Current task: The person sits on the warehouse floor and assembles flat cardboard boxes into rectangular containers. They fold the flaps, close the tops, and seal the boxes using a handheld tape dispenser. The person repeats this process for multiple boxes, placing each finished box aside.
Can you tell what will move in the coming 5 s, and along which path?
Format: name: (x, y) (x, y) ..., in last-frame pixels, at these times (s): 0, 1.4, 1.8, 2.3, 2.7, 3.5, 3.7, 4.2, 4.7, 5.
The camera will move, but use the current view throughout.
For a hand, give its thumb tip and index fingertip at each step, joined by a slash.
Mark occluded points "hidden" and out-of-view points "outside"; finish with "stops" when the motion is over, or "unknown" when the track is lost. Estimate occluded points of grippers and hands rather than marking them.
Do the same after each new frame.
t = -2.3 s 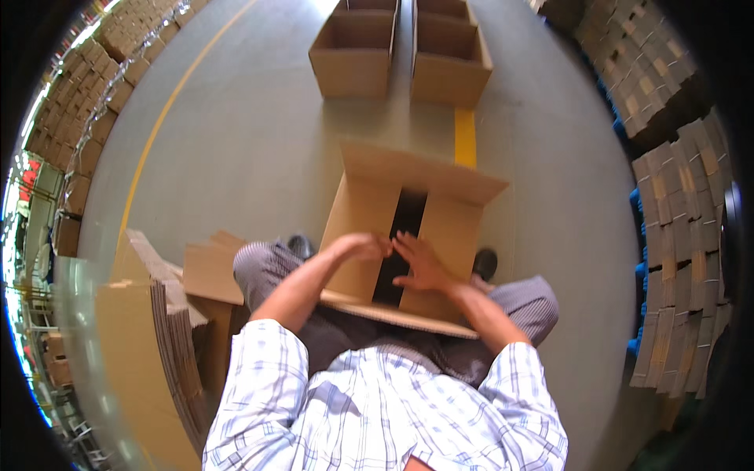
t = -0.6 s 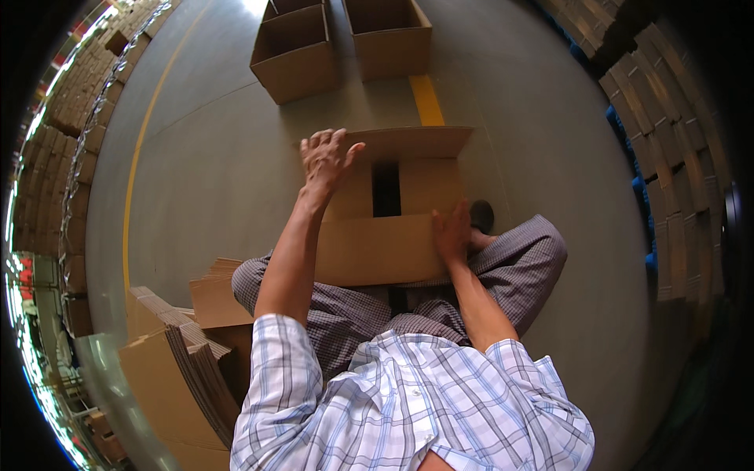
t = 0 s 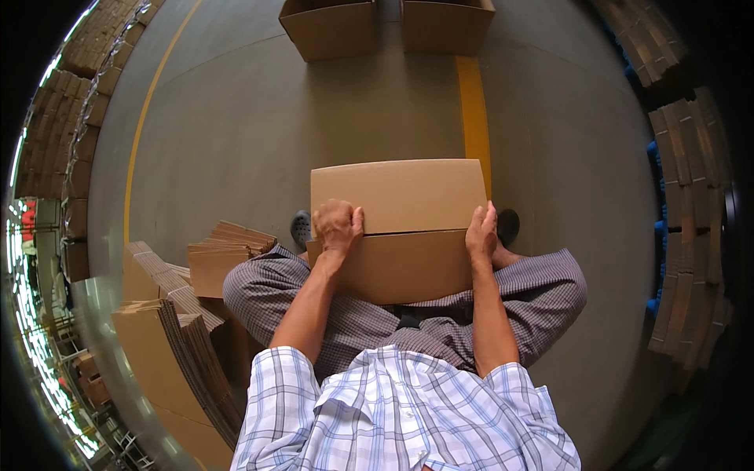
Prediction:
brown cardboard box: (401, 231) (398, 225) (400, 189) (399, 189) (401, 225) (408, 237) (406, 230) (411, 202) (451, 187) (447, 175)
blue tape dispenser with tape roll: hidden hidden hidden hidden hidden hidden hidden (290, 341) (291, 337) (305, 333)
left hand: (357, 212)/(345, 207) (330, 212)/(305, 206) (326, 143)/(313, 139) (323, 151)/(319, 144) (326, 192)/(322, 188) (327, 200)/(322, 208) (334, 200)/(323, 200) (450, 223)/(443, 210) (309, 323)/(312, 328) (339, 328)/(335, 327)
right hand: (481, 206)/(488, 202) (489, 211)/(491, 210) (453, 139)/(479, 130) (464, 137)/(470, 140) (484, 186)/(483, 185) (488, 209)/(496, 203) (488, 210)/(491, 211) (497, 186)/(505, 185) (512, 190)/(521, 180) (514, 182)/(516, 185)

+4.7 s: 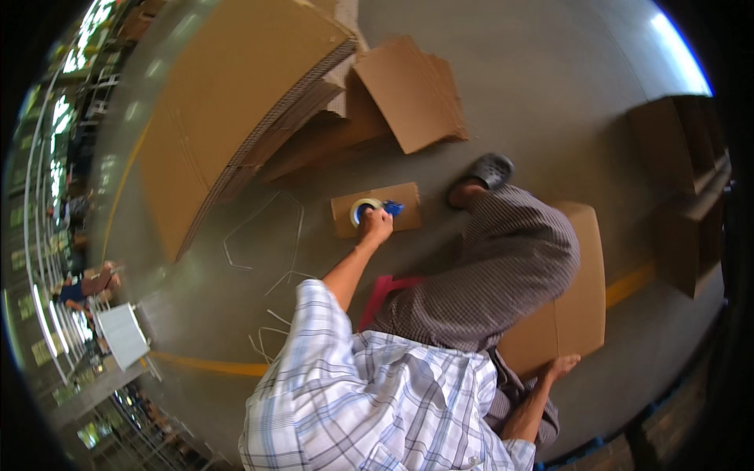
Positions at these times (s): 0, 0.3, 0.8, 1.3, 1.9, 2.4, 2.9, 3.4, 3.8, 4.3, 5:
brown cardboard box: (563, 304) (576, 303) (550, 307) (540, 295) (551, 304) (558, 327) stops
blue tape dispenser with tape roll: (375, 212) (375, 214) (381, 215) (446, 174) (569, 352) (567, 352) (561, 350) (560, 352) (558, 347) (560, 349) (561, 353)
left hand: (395, 218)/(390, 223) (396, 244)/(392, 235) (378, 235)/(383, 230) (431, 182)/(425, 132) (569, 321)/(566, 309) (565, 327)/(561, 311) (559, 331)/(555, 306) (558, 336)/(556, 308) (555, 333)/(555, 306) (556, 335)/(556, 308) (554, 340)/(554, 312)
right hand: (567, 353)/(574, 356) (577, 358)/(573, 357) (565, 362)/(563, 359) (569, 340)/(570, 337) (566, 333)/(564, 329) (558, 344)/(551, 332) (562, 347)/(554, 342) (557, 349)/(545, 349) (549, 331)/(538, 329) (574, 338)/(572, 330) (578, 328)/(575, 336)

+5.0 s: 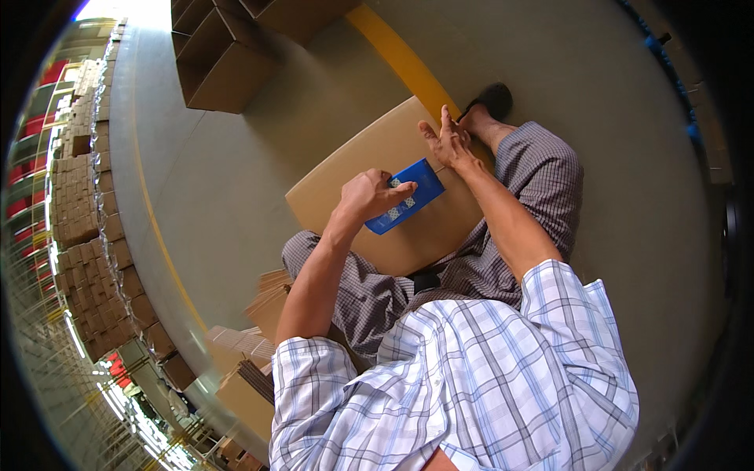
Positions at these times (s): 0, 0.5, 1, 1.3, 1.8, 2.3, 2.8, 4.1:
brown cardboard box: (395, 191) (389, 201) (381, 209) (357, 221) (329, 227) (317, 247) (336, 230) (383, 196)
blue tape dispenser with tape roll: (403, 197) (345, 230) (311, 257) (322, 253) (334, 256) (321, 262) (332, 257) (328, 247)
left hand: (414, 186)/(388, 195) (354, 223)/(340, 220) (313, 256)/(305, 249) (319, 253)/(315, 247) (320, 263)/(318, 255) (312, 270)/(310, 267) (323, 262)/(320, 255) (321, 237)/(313, 245)
right hand: (419, 125)/(446, 106) (418, 128)/(442, 100) (440, 125)/(458, 101) (401, 156)/(406, 126) (335, 207)/(333, 181) (332, 207)/(328, 181) (350, 258)/(343, 251) (351, 257)/(357, 236)

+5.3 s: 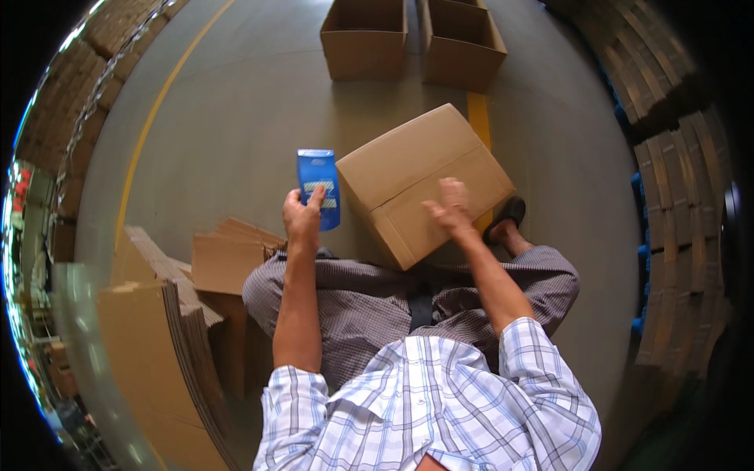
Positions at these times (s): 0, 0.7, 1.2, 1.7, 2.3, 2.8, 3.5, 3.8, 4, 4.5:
brown cardboard box: (424, 186) (461, 192) (479, 189) (468, 181) (458, 186) (445, 179) (465, 176) stops
blue tape dispenser with tape roll: (318, 188) (384, 186) (415, 223) (460, 200) (447, 207) (447, 207) (430, 225) (430, 267) (390, 243) (366, 235)
left hand: (321, 185)/(314, 189) (383, 204)/(372, 190) (397, 240)/(403, 220) (443, 219)/(450, 201) (375, 200)/(393, 209) (415, 202)/(408, 181) (402, 241)/(421, 227) (402, 278)/(406, 252) (378, 252)/(364, 234) (364, 236)/(337, 228)
right hand: (429, 208)/(447, 182) (437, 252)/(422, 230) (453, 253)/(453, 240) (502, 230)/(505, 229) (510, 219)/(503, 222) (491, 227)/(497, 230) (451, 244)/(454, 231) (454, 257)/(451, 256) (492, 242)/(488, 244) (503, 239)/(504, 242)

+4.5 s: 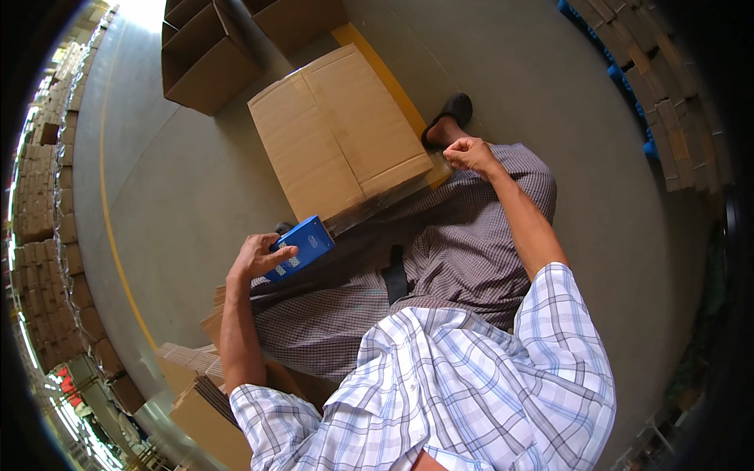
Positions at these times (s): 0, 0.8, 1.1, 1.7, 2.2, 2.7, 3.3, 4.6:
brown cardboard box: (339, 137) (328, 146) (330, 145) (326, 144) (326, 142) (331, 141) (328, 142) (320, 160)
blue tape dispenser with tape roll: (297, 248) (295, 245) (290, 249) (259, 261) (289, 240) (284, 147) (320, 134) (320, 134)
left hand: (296, 250)/(276, 255) (306, 239)/(289, 240) (296, 248)/(282, 250) (266, 255)/(249, 254) (302, 225)/(283, 228) (295, 171)/(282, 155) (360, 198)/(355, 194) (315, 219)/(309, 213)
right hand: (444, 152)/(447, 154) (396, 191)/(397, 192) (404, 169)/(409, 176) (405, 169)/(410, 176) (403, 172)/(408, 180) (401, 173)/(404, 179) (395, 185)/(402, 179) (434, 158)/(442, 157)

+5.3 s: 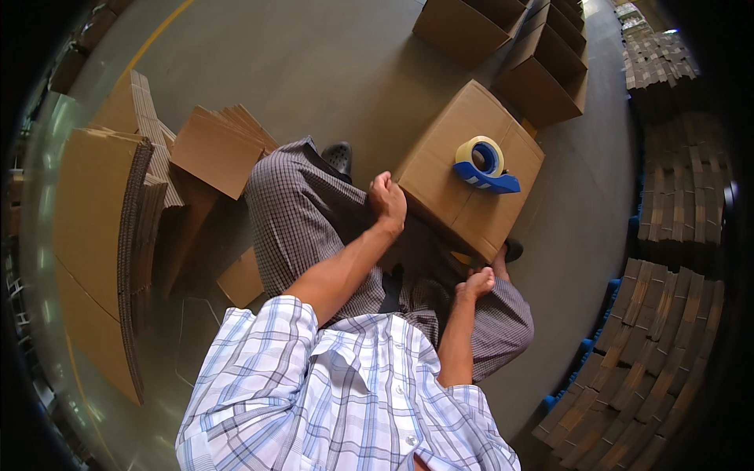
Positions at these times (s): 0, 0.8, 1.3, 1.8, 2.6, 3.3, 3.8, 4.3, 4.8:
brown cardboard box: (468, 177) (467, 172) (467, 168) (464, 174) (449, 213) (462, 227) stops
blue tape dispenser with tape roll: (484, 166) (484, 166) (484, 166) (484, 166) (484, 166) (445, 235) (445, 194) (393, 74) (394, 81)
left hand: (391, 184)/(392, 177) (384, 196)/(390, 186) (380, 191)/(382, 184) (370, 194)/(365, 191) (343, 224)/(339, 221) (419, 247)/(441, 241) (441, 196)/(428, 169) (418, 78)/(397, 61) (420, 85)/(401, 69)
right hand: (489, 264)/(485, 263) (496, 256)/(484, 252) (490, 252)/(478, 246) (482, 249)/(474, 253) (446, 295)/(457, 292) (465, 263)/(464, 247) (508, 242)/(506, 240) (538, 224)/(536, 224) (533, 221)/(532, 221)

